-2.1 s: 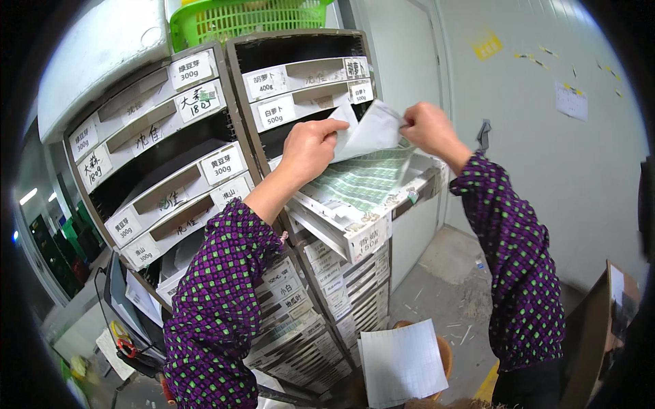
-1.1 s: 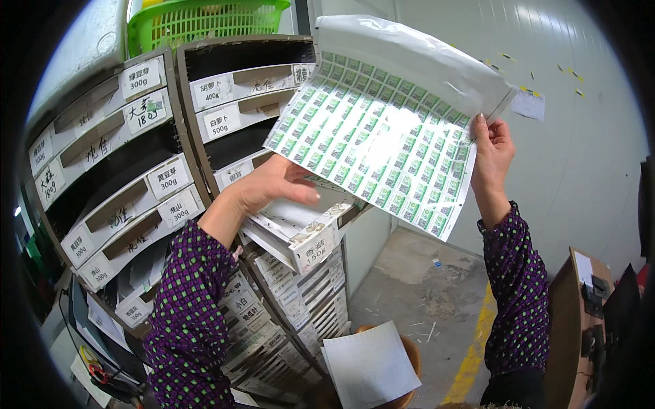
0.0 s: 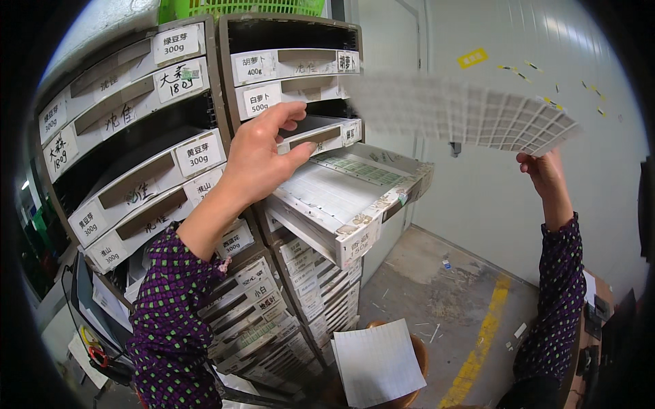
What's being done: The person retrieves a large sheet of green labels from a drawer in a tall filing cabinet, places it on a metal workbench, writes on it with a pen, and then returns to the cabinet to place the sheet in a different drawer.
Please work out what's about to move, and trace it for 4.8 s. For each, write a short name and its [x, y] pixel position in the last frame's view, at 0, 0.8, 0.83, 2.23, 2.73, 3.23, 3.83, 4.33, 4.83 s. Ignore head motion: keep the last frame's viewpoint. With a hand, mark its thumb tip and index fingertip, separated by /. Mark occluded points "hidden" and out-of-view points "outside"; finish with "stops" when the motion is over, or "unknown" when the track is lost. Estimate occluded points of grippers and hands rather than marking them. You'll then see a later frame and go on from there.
partly used green label sheet with blank top: [461, 112] [458, 149] [461, 143] [424, 173] [431, 177] [453, 149] [459, 163] [412, 186] [357, 189]
small green sticker: hidden hidden hidden [299, 212] [297, 218] [300, 202] [325, 157] hidden hidden
left hand: [309, 146]/[306, 108] [321, 184]/[330, 159] [324, 183]/[334, 160] [289, 204]/[304, 192] [292, 211]/[302, 202] [305, 196]/[311, 193] [331, 165]/[334, 162] [313, 170]/[335, 162] [310, 177]/[311, 171]
right hand: [530, 139]/[524, 136] [533, 136]/[527, 130] [535, 137]/[529, 130] [514, 136]/[508, 127] [505, 151]/[504, 136] [534, 150]/[530, 140] [532, 157]/[525, 149] [468, 132]/[461, 134] [431, 172]/[423, 157]

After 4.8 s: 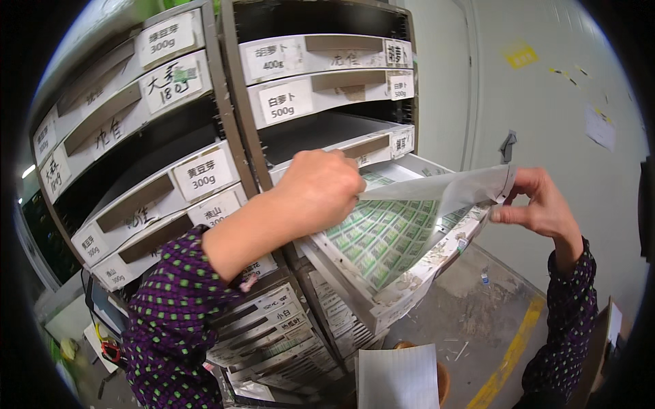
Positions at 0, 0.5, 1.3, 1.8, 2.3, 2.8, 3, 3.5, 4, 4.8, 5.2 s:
partly used green label sheet with blank top: [399, 220] [416, 202] [381, 172] [377, 171] [375, 174] [368, 175] [371, 173] [371, 179] [368, 181] [391, 177] [379, 209]
full green label sheet: [358, 239] [358, 239] [358, 239] [358, 239] [358, 239] [358, 239] [362, 238] [362, 233] [371, 235] [386, 237] [419, 233]
left hand: [343, 199]/[343, 191] [380, 230]/[405, 177] [348, 172]/[359, 150] [347, 169]/[360, 151] [347, 170]/[358, 154] [341, 175]/[349, 161] [340, 176]/[351, 162] [340, 175]/[355, 163] [340, 170]/[353, 159] [340, 175]/[350, 166] [391, 234]/[401, 199]
right hand: [491, 205]/[483, 184] [423, 211]/[424, 192] [417, 247]/[402, 224] [409, 245]/[391, 227] [411, 246]/[402, 228] [410, 240]/[408, 226] [411, 238]/[405, 219] [421, 232]/[414, 219] [417, 219]/[401, 215] [450, 183]/[454, 185] [452, 194]/[451, 194]

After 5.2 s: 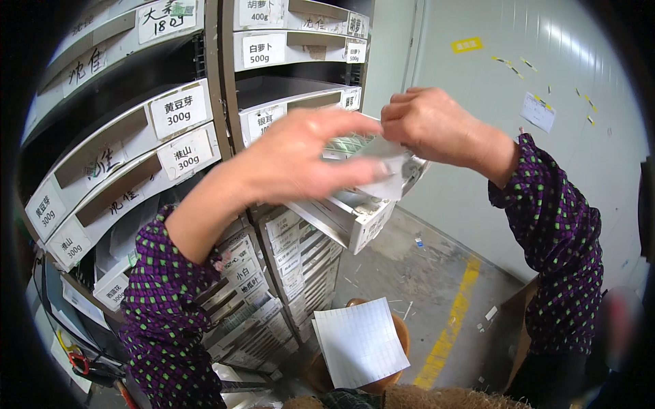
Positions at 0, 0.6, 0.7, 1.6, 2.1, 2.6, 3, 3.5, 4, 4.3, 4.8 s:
partly used green label sheet with blank top: [348, 145] [367, 143] [369, 150] hidden hidden hidden hidden hidden hidden hidden hidden
full green label sheet: [381, 169] [438, 174] [503, 153] [381, 362] [326, 397] outside outside outside outside outside outside
left hand: [360, 164]/[365, 139] [326, 151]/[318, 146] [325, 159]/[318, 154] [325, 384]/[321, 361] outside outside outside outside outside outside outside
right hand: [404, 140]/[404, 140] [520, 149]/[522, 138] [579, 143]/[583, 127] [452, 327]/[449, 326] [393, 374]/[395, 362] [380, 398]/[393, 365] [391, 401]/[392, 390] [390, 408]/[391, 392] outside outside outside/[344, 404]

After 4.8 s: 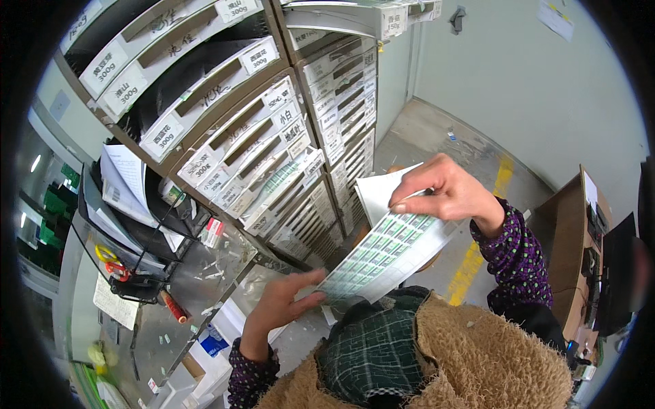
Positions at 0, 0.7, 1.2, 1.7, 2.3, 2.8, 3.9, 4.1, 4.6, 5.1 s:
partly used green label sheet with blank top: hidden outside outside outside outside outside outside outside [385, 2] hidden
full green label sheet: [384, 254] [350, 243] [371, 253] [369, 254] [364, 252] [427, 258] [471, 218] [463, 219] hidden outside
left hand: [325, 293]/[325, 282] [344, 267]/[351, 262] [363, 276]/[364, 269] [362, 276]/[361, 271] [360, 278]/[360, 271] [395, 278]/[383, 271] [405, 201]/[400, 195] [415, 182]/[407, 185] [371, 11]/outside [339, 11]/[334, 4]
right hand: [399, 213]/[395, 210] [365, 235]/[355, 216] unknown

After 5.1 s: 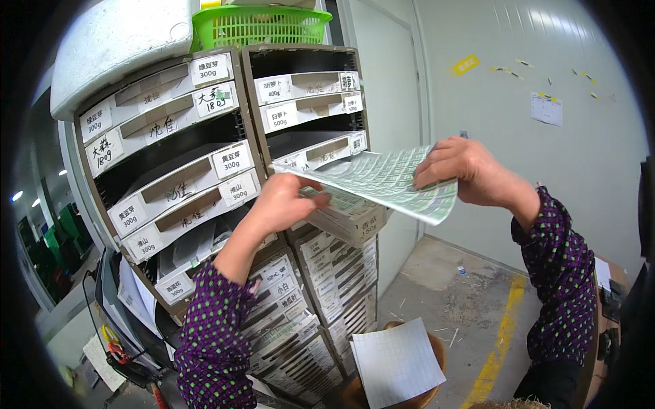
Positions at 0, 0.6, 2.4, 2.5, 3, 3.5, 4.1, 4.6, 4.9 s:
partly used green label sheet with blank top: hidden hidden [384, 171] [373, 178] [337, 149] [339, 151] [342, 161] [346, 172] [348, 173]
full green label sheet: [381, 182] [374, 198] [471, 110] [470, 120] [460, 174] [438, 167] [366, 199] [376, 204] [376, 207]
left hand: [324, 200]/[322, 187] [289, 199]/[304, 194] [372, 191]/[363, 175] [369, 173]/[373, 146] [326, 127]/[326, 131] [326, 124]/[330, 125] [329, 126]/[338, 122] [322, 119]/[325, 116] [348, 158]/[352, 141]
right hand: [441, 178]/[420, 183] [430, 190]/[391, 164] [521, 115]/[519, 109] [520, 123]/[516, 116] [496, 163]/[501, 145] [481, 159]/[475, 146] [406, 178]/[376, 182] [386, 182]/[382, 176] [393, 173]/[390, 174]

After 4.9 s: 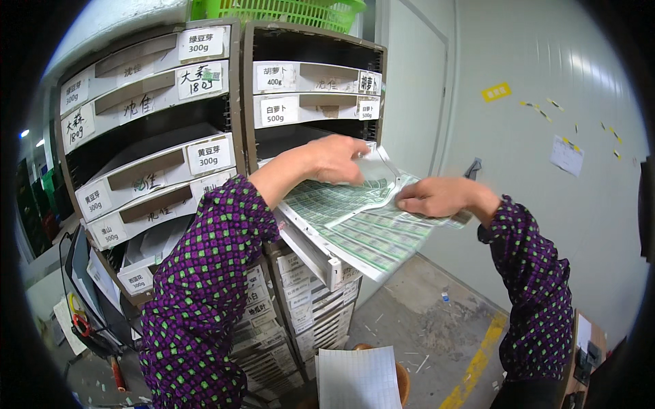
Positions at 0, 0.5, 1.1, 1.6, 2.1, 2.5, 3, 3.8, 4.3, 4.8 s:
partly used green label sheet with blank top: [350, 190] [349, 179] [361, 209] hidden hidden hidden hidden hidden hidden hidden
full green label sheet: [374, 233] [344, 224] [350, 239] hidden hidden hidden hidden hidden hidden hidden
shallow white drawer labeled 150g: [336, 240] [336, 240] [340, 227] [322, 209] hidden hidden hidden hidden hidden hidden
stack of white gridded sheets: [358, 380] [358, 380] [358, 380] [358, 380] [359, 386] [360, 389] outside hidden hidden hidden
left hand: [355, 173]/[363, 153] [349, 151]/[343, 152] [351, 219]/[348, 208] [266, 207]/[274, 189] [326, 401]/[313, 397] [329, 386]/[322, 392] outside unknown
right hand: [401, 202]/[398, 200] [359, 215]/[344, 201] [400, 233]/[401, 203] [298, 222]/[302, 190] [381, 355]/[403, 340] [393, 368]/[396, 359] [331, 390]/[324, 388] unknown

